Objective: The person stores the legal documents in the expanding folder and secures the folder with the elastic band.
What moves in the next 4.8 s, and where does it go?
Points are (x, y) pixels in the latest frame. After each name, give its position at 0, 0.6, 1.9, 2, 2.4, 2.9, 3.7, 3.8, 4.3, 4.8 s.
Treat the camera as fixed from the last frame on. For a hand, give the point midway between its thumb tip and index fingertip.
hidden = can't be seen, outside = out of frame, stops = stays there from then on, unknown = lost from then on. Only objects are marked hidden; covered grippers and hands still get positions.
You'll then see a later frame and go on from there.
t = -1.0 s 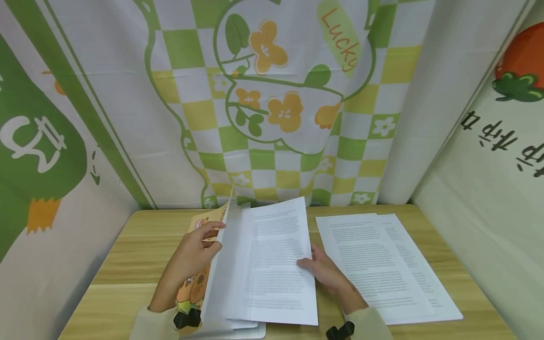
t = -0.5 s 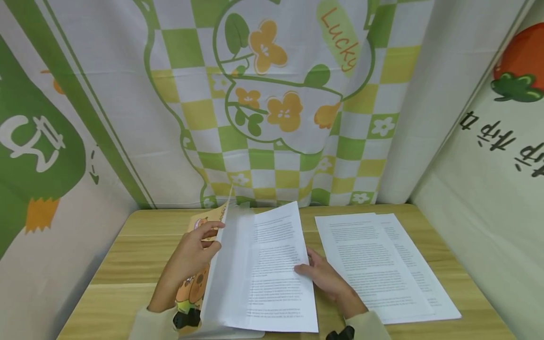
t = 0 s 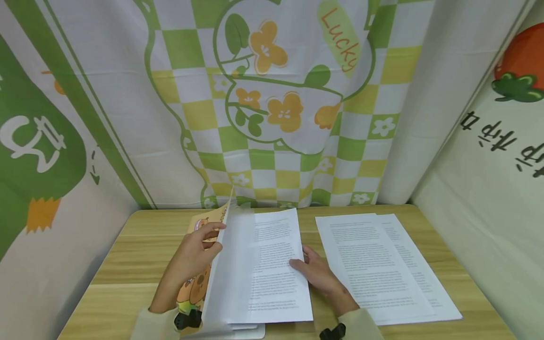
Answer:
bunch of white printed documents: (266, 266) (267, 267) (246, 267) (244, 267) (239, 269) (236, 270) stops
right hand: (296, 250) (305, 248) (278, 252) (277, 252) (269, 254) (264, 257) (261, 257) (262, 258) (272, 256) (302, 253)

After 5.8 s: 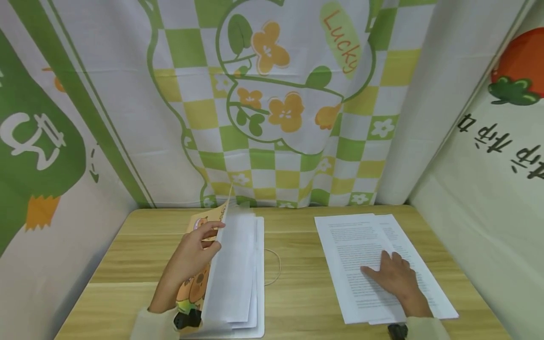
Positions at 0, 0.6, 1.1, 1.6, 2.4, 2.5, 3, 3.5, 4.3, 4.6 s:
bunch of white printed documents: (370, 265) (368, 266) (365, 265) (360, 265) (354, 251) (351, 253) (342, 252) (326, 251) (315, 258) (311, 261)
right hand: (377, 260) (383, 262) (388, 259) (391, 258) (388, 246) (386, 247) (375, 248) (359, 246) (348, 256) (341, 261)

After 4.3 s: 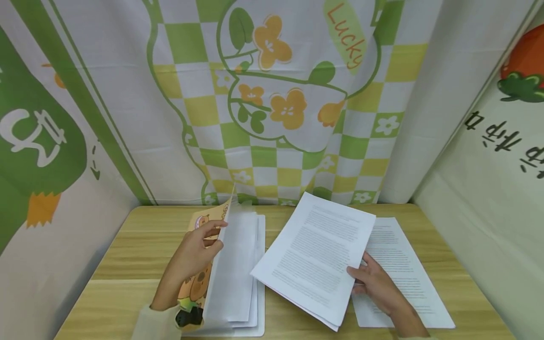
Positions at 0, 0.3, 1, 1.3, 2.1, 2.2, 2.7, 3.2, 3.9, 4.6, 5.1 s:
bunch of white printed documents: (317, 257) (313, 261) (294, 268) (282, 272) (270, 271) (269, 271) (268, 267) (262, 264) (254, 261) (247, 262) (245, 262)
right hand: (350, 256) (343, 260) (328, 264) (322, 262) (309, 256) (307, 256) (310, 252) (304, 250) (294, 249) (281, 250) (277, 249)

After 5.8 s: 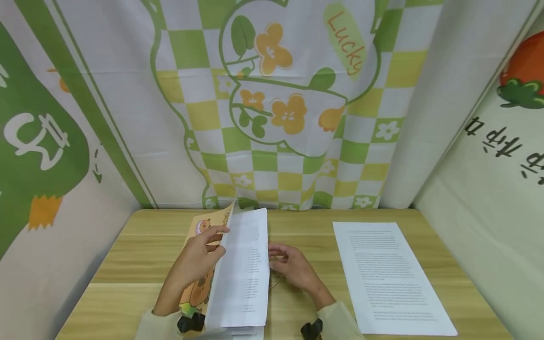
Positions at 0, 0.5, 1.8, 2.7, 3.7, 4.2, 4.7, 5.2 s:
right hand: (271, 254) (266, 253) (260, 258) (264, 255) (366, 260) (406, 271) (409, 271) (410, 268)

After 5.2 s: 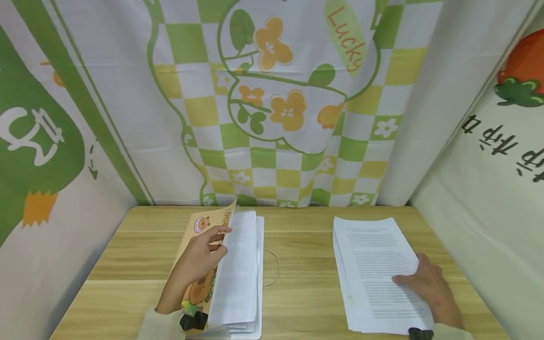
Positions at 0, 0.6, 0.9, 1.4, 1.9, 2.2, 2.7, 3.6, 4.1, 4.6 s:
bunch of white printed documents: (382, 273) (380, 273) (379, 275) (379, 275) (364, 269) (356, 268) (333, 266) (293, 264) (276, 258) (266, 262)
right hand: (407, 264) (408, 264) (405, 267) (405, 266) (390, 259) (381, 256) (360, 254) (319, 244) (305, 241) (295, 247)

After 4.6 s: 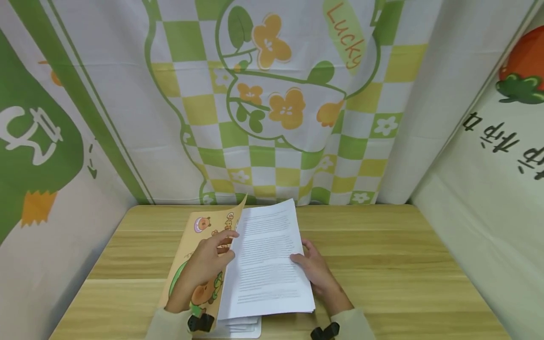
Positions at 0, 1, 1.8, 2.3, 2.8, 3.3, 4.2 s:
bunch of white printed documents: (265, 261) (255, 266) (248, 264) (242, 264) (240, 265) stops
right hand: (295, 246) (291, 246) (282, 247) (272, 247) (265, 248) (259, 249) (256, 248)

